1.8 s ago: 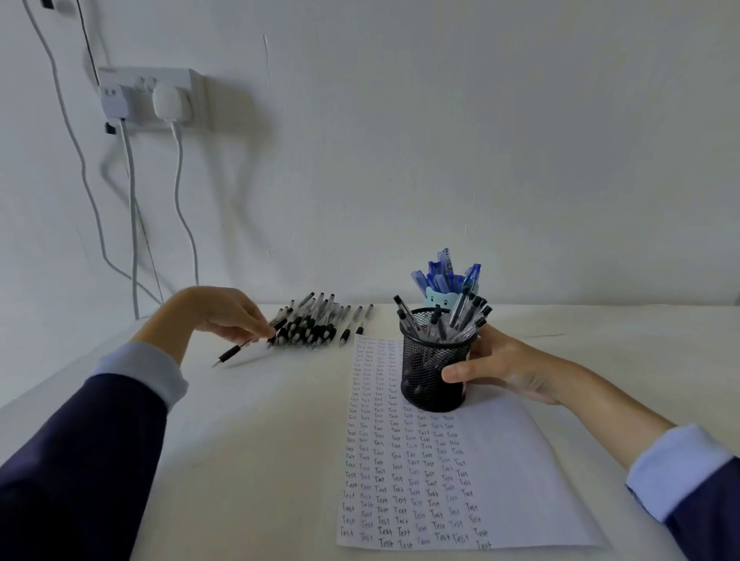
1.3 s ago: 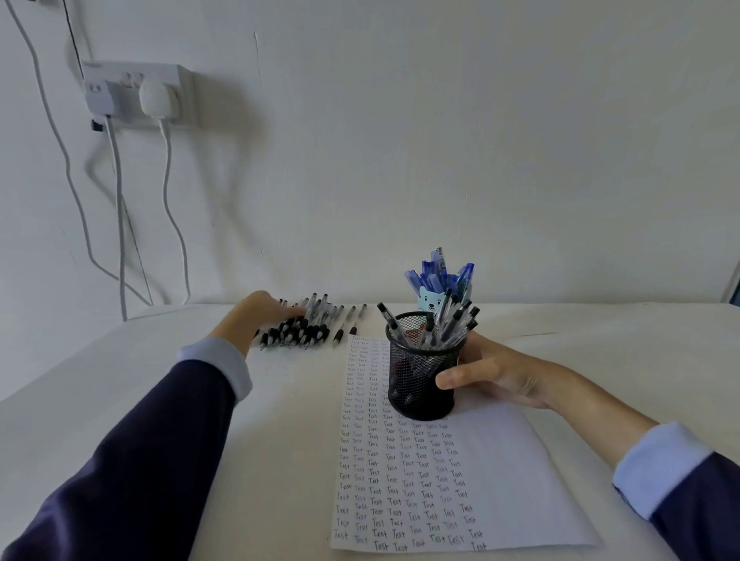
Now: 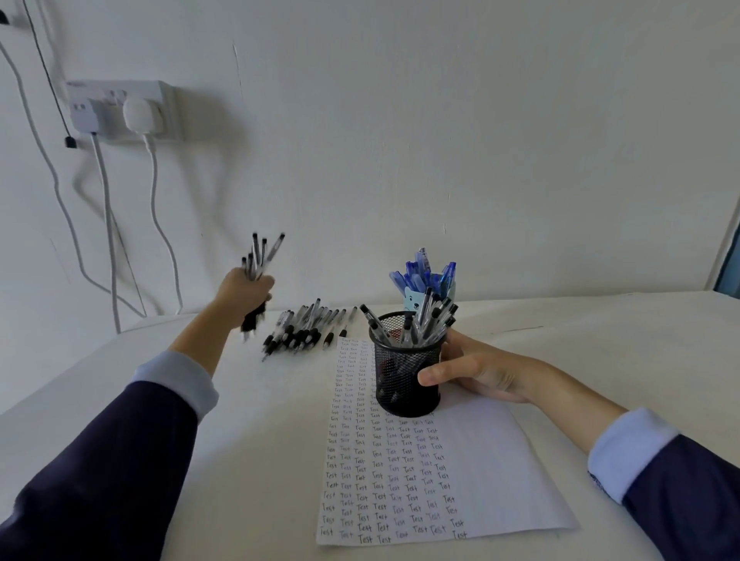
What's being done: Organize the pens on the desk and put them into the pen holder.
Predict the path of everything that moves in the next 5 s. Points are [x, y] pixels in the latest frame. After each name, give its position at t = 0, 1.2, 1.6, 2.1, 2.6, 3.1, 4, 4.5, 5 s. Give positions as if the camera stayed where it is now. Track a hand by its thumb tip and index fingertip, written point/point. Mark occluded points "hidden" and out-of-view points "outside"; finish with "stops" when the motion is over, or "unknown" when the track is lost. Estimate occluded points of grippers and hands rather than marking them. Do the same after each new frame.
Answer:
bunch of black pens: [256, 283] [401, 293] [402, 290] [405, 311] hidden hidden hidden hidden hidden
bunch of black pens: [291, 330] [291, 330] [291, 330] [291, 330] [291, 330] [291, 330] [282, 323] [256, 286] [332, 219]
left hand: [269, 284]/[267, 292] [431, 273]/[429, 286] [433, 286]/[432, 274] [473, 267]/[479, 276] [433, 287]/[442, 250] [323, 300]/[273, 314] [318, 320]/[273, 315] [280, 273]/[278, 279] [352, 211]/[362, 227]
right hand: [417, 381]/[393, 333] [417, 383]/[397, 328] [418, 383]/[397, 328] [418, 383]/[399, 330] [395, 394]/[394, 327] [409, 393]/[403, 349] stops

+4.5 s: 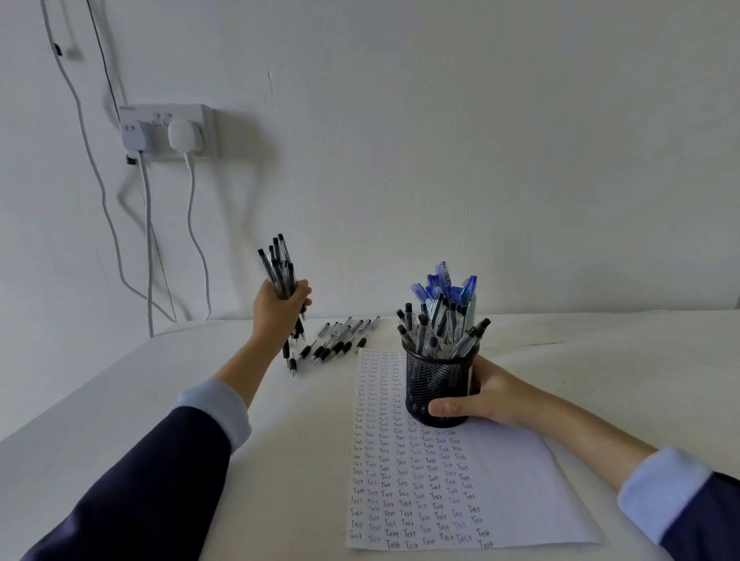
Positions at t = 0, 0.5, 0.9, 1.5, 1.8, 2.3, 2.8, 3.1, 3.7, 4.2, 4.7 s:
bunch of black pens: [284, 295] [360, 235] [431, 286] [440, 293] [432, 273] [441, 302] [438, 325] hidden hidden hidden hidden
left hand: [306, 284]/[304, 289] [380, 226]/[389, 242] [462, 283]/[476, 297] [484, 277]/[481, 330] [457, 251]/[462, 283] [466, 317]/[418, 238] [481, 279]/[480, 248] [509, 352]/[499, 304] [493, 345]/[440, 291] [464, 335]/[458, 268] [493, 315]/[493, 274]

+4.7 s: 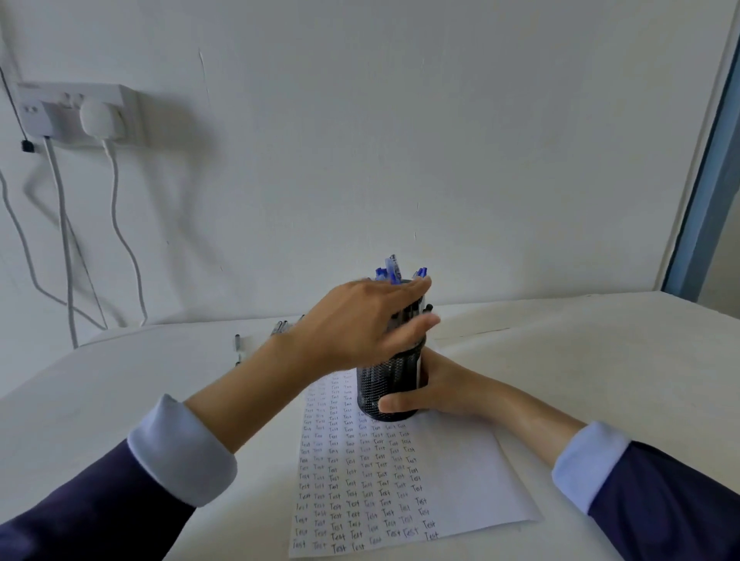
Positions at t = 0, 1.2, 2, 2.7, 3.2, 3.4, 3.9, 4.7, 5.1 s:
bunch of black pens: hidden [274, 346] [247, 305] [377, 300] [395, 291] [384, 295] [384, 307] hidden hidden
left hand: [434, 306]/[434, 265] [299, 331]/[266, 332] [259, 304]/[246, 305] [397, 274]/[421, 313] [426, 295]/[412, 299] [415, 302]/[393, 266] [416, 297]/[408, 226] [439, 335]/[358, 270] [393, 339]/[407, 325]

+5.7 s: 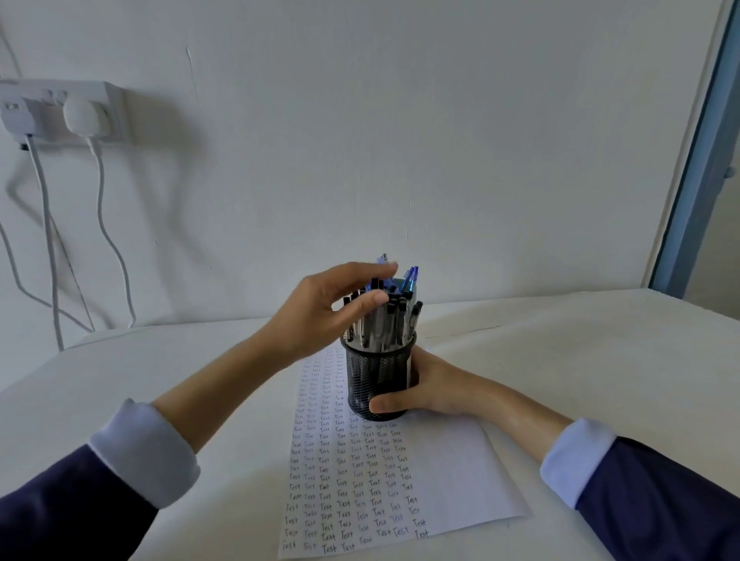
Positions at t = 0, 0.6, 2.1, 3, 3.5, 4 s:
small bunch of black pens: hidden hidden [302, 336] [260, 314] [309, 263] [357, 282]
left hand: [384, 296]/[393, 264] [378, 310]/[389, 268] [313, 340]/[296, 327] [276, 320]/[271, 318] [325, 291]/[334, 282] [370, 310]/[376, 298]

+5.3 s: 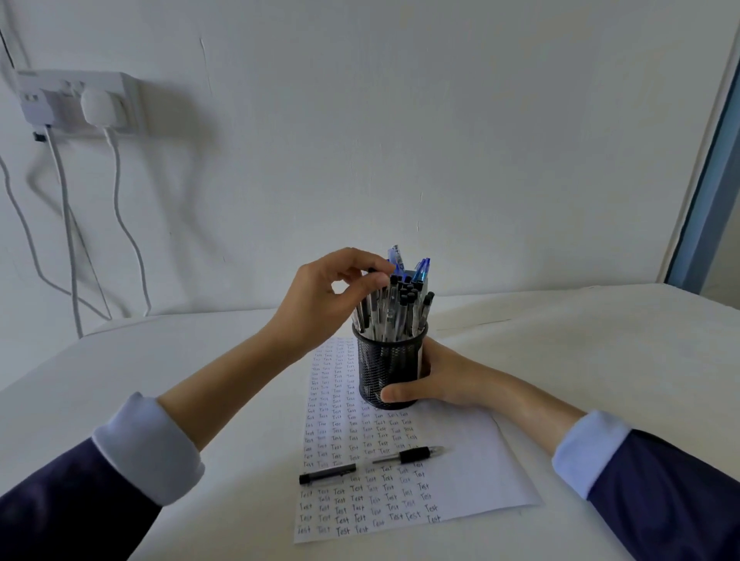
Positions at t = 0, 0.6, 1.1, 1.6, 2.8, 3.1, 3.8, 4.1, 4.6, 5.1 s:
black mesh pen holder: [390, 367] [390, 364] [390, 365] [389, 366] [390, 369] [390, 370] [390, 369] [389, 368] [389, 368] [376, 357]
single black pen: [370, 465] [365, 448] [339, 276] [376, 296] hidden hidden hidden hidden hidden hidden
left hand: [384, 276]/[390, 269] [368, 454]/[371, 437] [340, 268]/[335, 248] [392, 298]/[401, 253] [398, 294]/[384, 233] [404, 296]/[396, 253] [425, 294]/[431, 258] [414, 279]/[431, 278] [400, 275]/[407, 235] [392, 354]/[376, 319]
right hand: [381, 395]/[378, 343] [383, 396]/[381, 346] [382, 393]/[375, 347] [382, 390]/[369, 341] [380, 395]/[376, 338] [380, 396]/[377, 339] [383, 394]/[373, 340] [381, 396]/[376, 339] [383, 396]/[377, 338] [402, 411]/[390, 357]

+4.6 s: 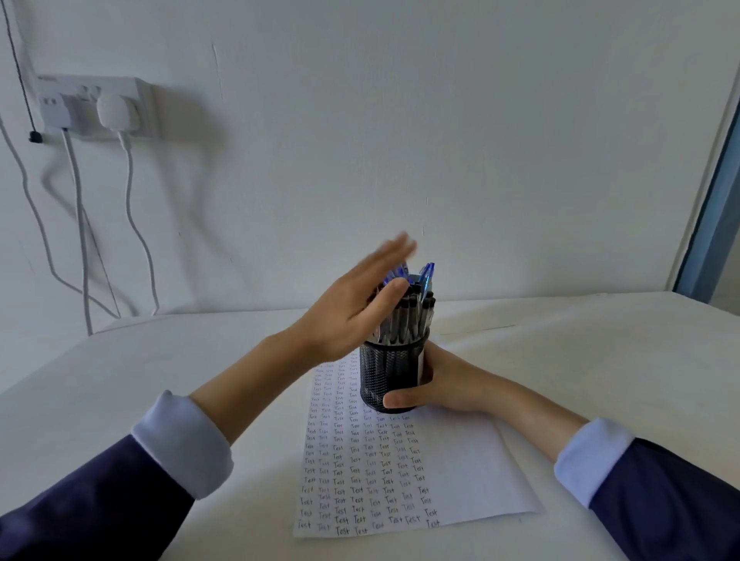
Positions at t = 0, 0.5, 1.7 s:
black mesh pen holder: [392, 371] [379, 360] [318, 325]
left hand: [404, 279]/[411, 240] [395, 358]/[380, 323] [333, 315]/[312, 298]
right hand: [385, 400]/[380, 341] [404, 415]/[393, 361] [388, 406]/[385, 351]

